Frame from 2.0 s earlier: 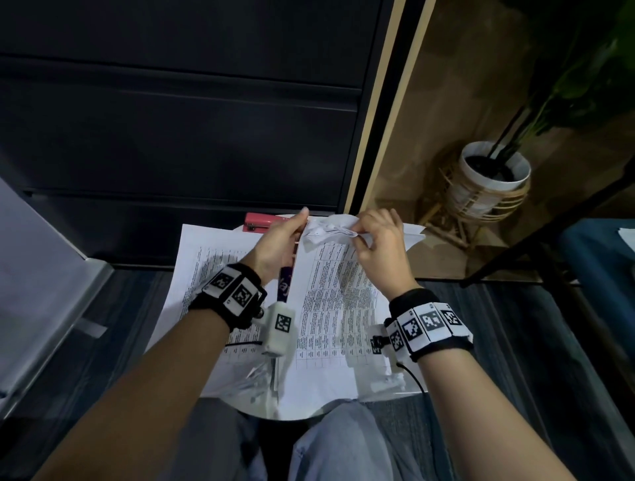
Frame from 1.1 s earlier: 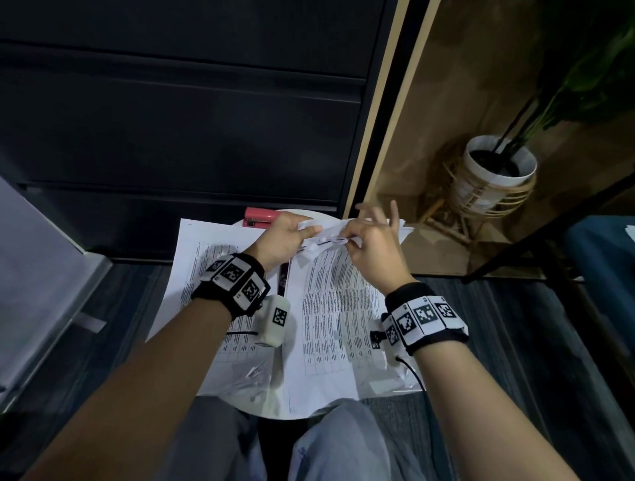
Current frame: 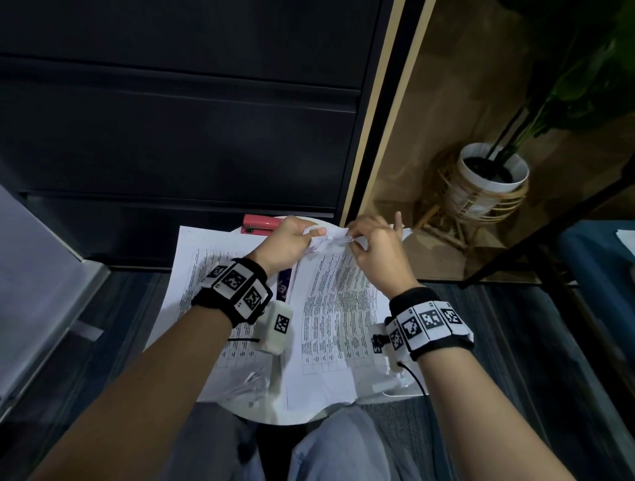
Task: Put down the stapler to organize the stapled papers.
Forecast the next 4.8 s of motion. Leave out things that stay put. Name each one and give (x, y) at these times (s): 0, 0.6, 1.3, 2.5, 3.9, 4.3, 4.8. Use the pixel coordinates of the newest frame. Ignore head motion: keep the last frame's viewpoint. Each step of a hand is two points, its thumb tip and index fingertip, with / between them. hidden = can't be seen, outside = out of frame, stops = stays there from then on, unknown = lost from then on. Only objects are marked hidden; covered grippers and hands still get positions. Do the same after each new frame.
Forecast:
thick stack of printed papers: (332, 309) (345, 298) (372, 238) (213, 310) (205, 311) stops
left hand: (325, 230)/(320, 248) (321, 260)/(319, 253) (340, 233)/(310, 228) (153, 308)/(161, 307) (204, 242)/(200, 214) (188, 231)/(195, 226) (198, 236)/(204, 223)
right hand: (353, 242)/(347, 241) (390, 238)/(433, 202) (398, 273)/(405, 263) (267, 319)/(278, 306) (232, 322)/(235, 285) stops

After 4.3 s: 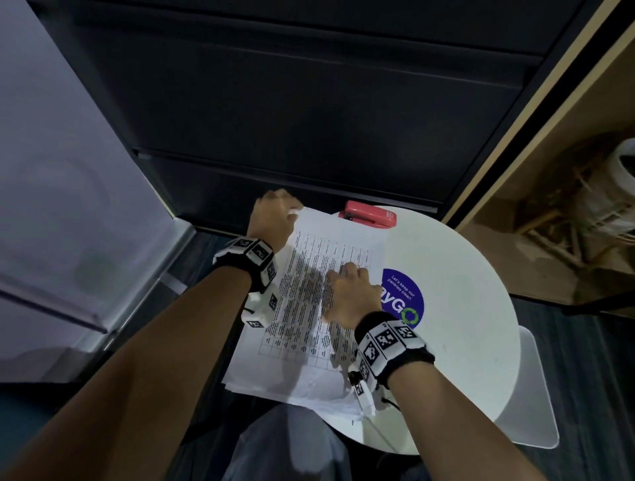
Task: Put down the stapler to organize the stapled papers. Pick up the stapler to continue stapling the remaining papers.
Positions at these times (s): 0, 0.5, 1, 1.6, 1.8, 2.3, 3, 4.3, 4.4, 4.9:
red stapler: (369, 214) (369, 214) (369, 214) (369, 214) (369, 214) (369, 214) (369, 214) (426, 264) (430, 273) (441, 289)
set of printed sheets: hidden hidden hidden hidden hidden (341, 258) (320, 263) (323, 324) (321, 323) (324, 327)
left hand: (292, 213)/(299, 208) (300, 219)/(306, 205) (286, 229)/(291, 232) (307, 239)/(301, 239) (300, 246)/(298, 249) (305, 201)/(313, 190) (297, 209)/(290, 212) (303, 282)/(298, 278) (304, 280)/(296, 279) (302, 280)/(293, 278)
right hand: (327, 318)/(333, 277) (329, 319)/(334, 278) (329, 318)/(334, 277) (330, 316)/(334, 277) (326, 315)/(333, 279) (395, 246)/(393, 231) (435, 223)/(437, 207) (448, 266)/(437, 255) (448, 261)/(450, 250) (437, 271)/(437, 286)

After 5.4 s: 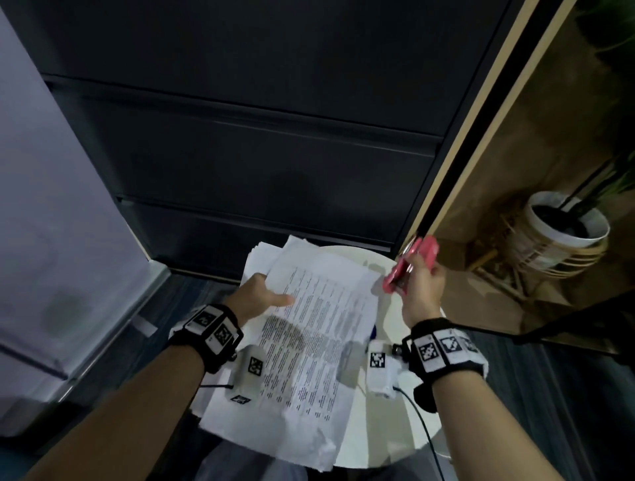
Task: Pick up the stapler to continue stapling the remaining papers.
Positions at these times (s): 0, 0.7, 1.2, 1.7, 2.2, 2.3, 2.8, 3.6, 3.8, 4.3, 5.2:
red stapler: (411, 263) (419, 237) (429, 239) (446, 244) (522, 296) (505, 306) (422, 318) (396, 330) (394, 330) (394, 331) (379, 272)
set of printed sheets: (303, 347) (335, 385) (344, 402) (353, 390) (387, 354) (395, 355) (390, 322) (390, 333) stops
left hand: (297, 299)/(292, 291) (352, 315)/(344, 303) (368, 323)/(359, 301) (344, 354)/(348, 343) (352, 328)/(343, 319) (361, 324)/(358, 324) (367, 322)/(350, 298) (274, 288)/(278, 245) (272, 283)/(273, 250) (272, 275)/(265, 270) (283, 229)/(280, 210)
right hand: (407, 257)/(413, 256) (431, 188)/(412, 212) (448, 182)/(422, 206) (476, 198)/(450, 215) (552, 257)/(533, 270) (530, 270)/(513, 284) (429, 287)/(418, 306) (398, 298)/(388, 321) (395, 296)/(389, 323) (395, 299)/(390, 325) (388, 227)/(374, 247)

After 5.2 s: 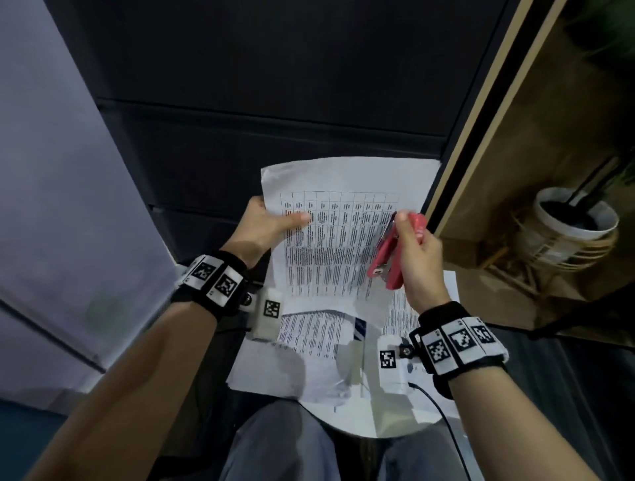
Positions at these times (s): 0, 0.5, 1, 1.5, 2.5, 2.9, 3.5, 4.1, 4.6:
red stapler: (394, 251) (432, 244) (474, 174) (475, 183) (447, 311) (475, 329) (443, 312) (404, 320) (402, 321)
set of printed sheets: (339, 238) (355, 259) (483, 362) (520, 431) (446, 301) (453, 311) (425, 297) stops
left hand: (309, 219)/(306, 204) (325, 223)/(321, 223) (390, 247)/(387, 256) (419, 276)/(415, 279) (375, 250)/(362, 247) (395, 313)/(380, 303) (373, 299)/(356, 275) (286, 287)/(264, 266) (280, 280)/(275, 267)
right hand: (400, 214)/(389, 232) (445, 212)/(438, 222) (497, 121)/(482, 155) (507, 125)/(479, 162) (457, 269)/(438, 288) (484, 297)/(481, 315) (453, 282)/(446, 303) (409, 292)/(401, 311) (406, 290)/(400, 313)

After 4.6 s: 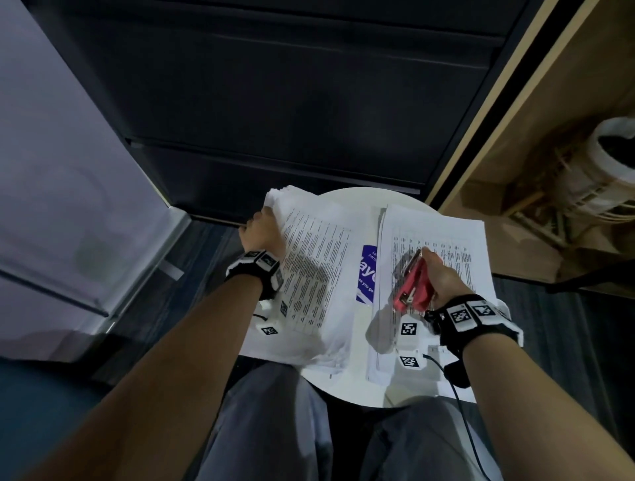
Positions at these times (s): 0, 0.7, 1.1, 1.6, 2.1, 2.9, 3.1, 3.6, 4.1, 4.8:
red stapler: (414, 284) (387, 260) (389, 237) (393, 242) (554, 48) (473, 72) (476, 74) (559, 147) (509, 288) (467, 283)
set of printed sheets: hidden (308, 255) (319, 222) (334, 223) (357, 228) (379, 255) (380, 257) (368, 225) (439, 292) (427, 291)
left hand: (274, 233)/(269, 217) (274, 204)/(284, 200) (288, 188)/(282, 171) (302, 180)/(283, 173) (334, 180)/(327, 180) (401, 213)/(365, 233) (407, 218)/(375, 238) (330, 212)/(332, 198) (391, 266)/(384, 258) (363, 236)/(337, 208)
right hand: (422, 249)/(412, 274) (398, 212)/(371, 238) (406, 182)/(379, 213) (404, 192)/(390, 219) outside outside/(497, 39) outside/(502, 52) outside/(594, 97) (521, 243)/(512, 264) (480, 244)/(472, 273)

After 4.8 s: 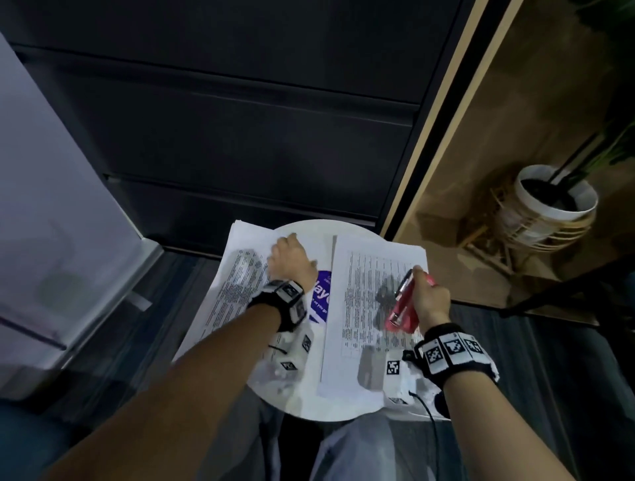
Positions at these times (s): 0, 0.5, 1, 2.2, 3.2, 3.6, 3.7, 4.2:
red stapler: (406, 301) (367, 311) (364, 313) (365, 311) (384, 193) (390, 148) (402, 145) (370, 157)
set of printed sheets: hidden hidden hidden (263, 286) (288, 249) (310, 274) (314, 277) (316, 303)
left hand: (316, 261)/(293, 236) (259, 287)/(216, 259) (227, 280)/(226, 272) (241, 264)/(235, 258) (265, 208)/(258, 204) (304, 228)/(291, 238) (307, 227)/(297, 239) (343, 252)/(332, 259)
right hand: (413, 266)/(411, 293) (372, 279)/(362, 302) (368, 280)/(362, 303) (371, 273)/(361, 299) (414, 149)/(397, 161) (418, 78)/(402, 114) (435, 76)/(415, 107) (411, 76)/(386, 142)

